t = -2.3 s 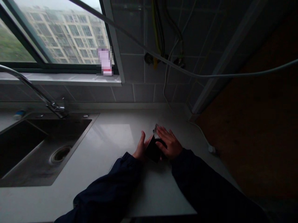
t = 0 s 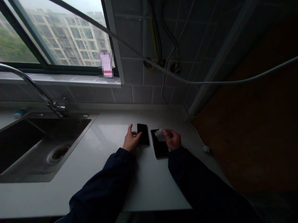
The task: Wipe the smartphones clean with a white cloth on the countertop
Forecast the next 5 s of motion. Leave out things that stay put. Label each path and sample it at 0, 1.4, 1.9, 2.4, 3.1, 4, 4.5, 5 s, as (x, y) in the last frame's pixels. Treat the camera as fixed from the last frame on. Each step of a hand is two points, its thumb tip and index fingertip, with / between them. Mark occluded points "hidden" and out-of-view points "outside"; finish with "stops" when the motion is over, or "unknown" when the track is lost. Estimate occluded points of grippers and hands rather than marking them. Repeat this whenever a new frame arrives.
white cloth: (161, 134) (163, 135) (163, 135) (162, 136) (160, 136) (157, 140) (159, 137) (158, 136)
left hand: (143, 133)/(132, 124) (150, 140)/(140, 125) (149, 140)/(140, 127) (150, 141)/(142, 127) unknown
right hand: (164, 130)/(166, 137) (166, 129)/(168, 136) (165, 129)/(166, 135) (165, 130)/(165, 135) (162, 133)/(161, 132) (159, 135)/(158, 138) (162, 132)/(161, 135) (163, 130)/(160, 134)

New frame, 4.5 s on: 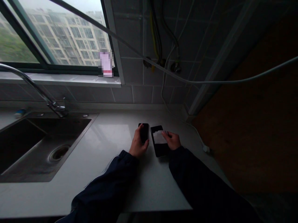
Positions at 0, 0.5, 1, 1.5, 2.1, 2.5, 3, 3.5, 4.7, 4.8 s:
larger black smartphone: (160, 141) (158, 138) (155, 141) (155, 143) stops
white cloth: (159, 137) (158, 136) (158, 138) (155, 133) (152, 135) (150, 142) (157, 133) stops
left hand: (149, 140)/(143, 124) (150, 135)/(158, 132) (151, 137)/(160, 140) (151, 138)/(162, 142) (146, 135)/(159, 136) (145, 135)/(159, 139) (148, 134)/(163, 138) stops
right hand: (162, 132)/(161, 135) (163, 130)/(160, 134) (160, 132)/(160, 136) (156, 138)/(152, 134) (151, 146)/(149, 133) (150, 154)/(145, 146) (156, 139)/(153, 131) (154, 143)/(151, 132) (158, 137)/(154, 131) (158, 136)/(154, 131)

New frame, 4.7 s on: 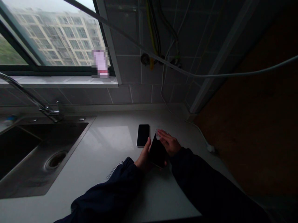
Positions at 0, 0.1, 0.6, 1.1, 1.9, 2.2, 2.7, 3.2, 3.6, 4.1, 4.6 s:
white cloth: (159, 134) (159, 134) (159, 135) (158, 135) (158, 131) (157, 133) (149, 148) (156, 137) (154, 138) (155, 138) (158, 136)
left hand: (150, 137)/(165, 142) (150, 137)/(166, 142) (150, 137)/(166, 142) (150, 138)/(160, 138) (154, 143)/(158, 143) (152, 140)/(161, 140) (140, 137)/(156, 138) (144, 137)/(163, 139) (143, 136)/(161, 138) (143, 136)/(162, 137) (146, 136)/(162, 138)
right hand: (160, 139)/(155, 132) (160, 139)/(155, 132) (159, 138)/(155, 132) (158, 140)/(154, 133) (156, 145)/(156, 129) (156, 147)/(153, 132) (149, 164)/(142, 151) (156, 146)/(151, 135) (155, 147)/(150, 136) (156, 145)/(151, 136) (157, 142)/(153, 134)

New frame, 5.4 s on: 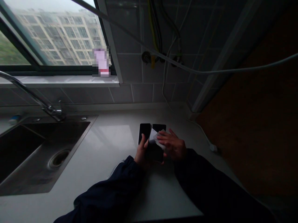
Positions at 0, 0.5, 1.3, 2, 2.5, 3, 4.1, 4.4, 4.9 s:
larger black smartphone: (157, 143) (161, 147) (162, 149) (162, 148) (162, 148) (159, 145) stops
white cloth: (156, 138) (161, 131) (161, 131) (161, 131) (161, 131) (157, 137) (152, 152) (151, 153) (152, 149)
left hand: (144, 134)/(159, 136) (156, 141)/(164, 139) (161, 146)/(159, 132) (161, 146)/(163, 134) (162, 146)/(165, 136) (150, 135)/(161, 136) (143, 135)/(157, 141) (141, 135)/(159, 137) (143, 136)/(158, 141)
right hand: (165, 144)/(158, 144) (159, 144)/(157, 129) (160, 142)/(156, 131) (160, 141)/(156, 131) (160, 141)/(156, 131) (157, 147)/(151, 139) (153, 169)/(146, 158) (153, 170)/(146, 159) (153, 162)/(146, 152)

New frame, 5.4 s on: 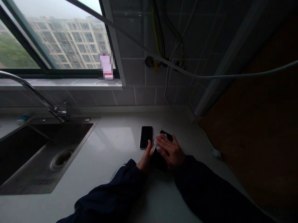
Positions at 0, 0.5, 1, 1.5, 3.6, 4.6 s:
larger black smartphone: (162, 151) (163, 151) (158, 147) (157, 147) hidden (157, 149)
white cloth: (160, 141) (167, 136) (162, 138) (158, 140) (164, 135) (153, 153)
right hand: (159, 149)/(154, 141) (164, 143)/(161, 132) (161, 145)/(157, 138) (158, 152)/(154, 140) (160, 148)/(159, 132) (154, 169)/(147, 158)

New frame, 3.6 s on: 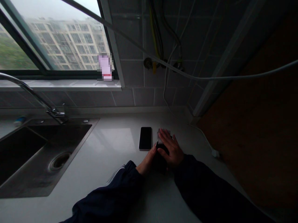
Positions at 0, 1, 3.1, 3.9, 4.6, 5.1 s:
white cloth: (163, 135) (152, 154) (151, 157) (162, 138) (163, 136) (156, 144)
right hand: (158, 148)/(158, 133) (153, 170)/(146, 158) (154, 180)/(145, 163) (161, 146)/(158, 134) (161, 146)/(159, 133) (155, 158)/(151, 142)

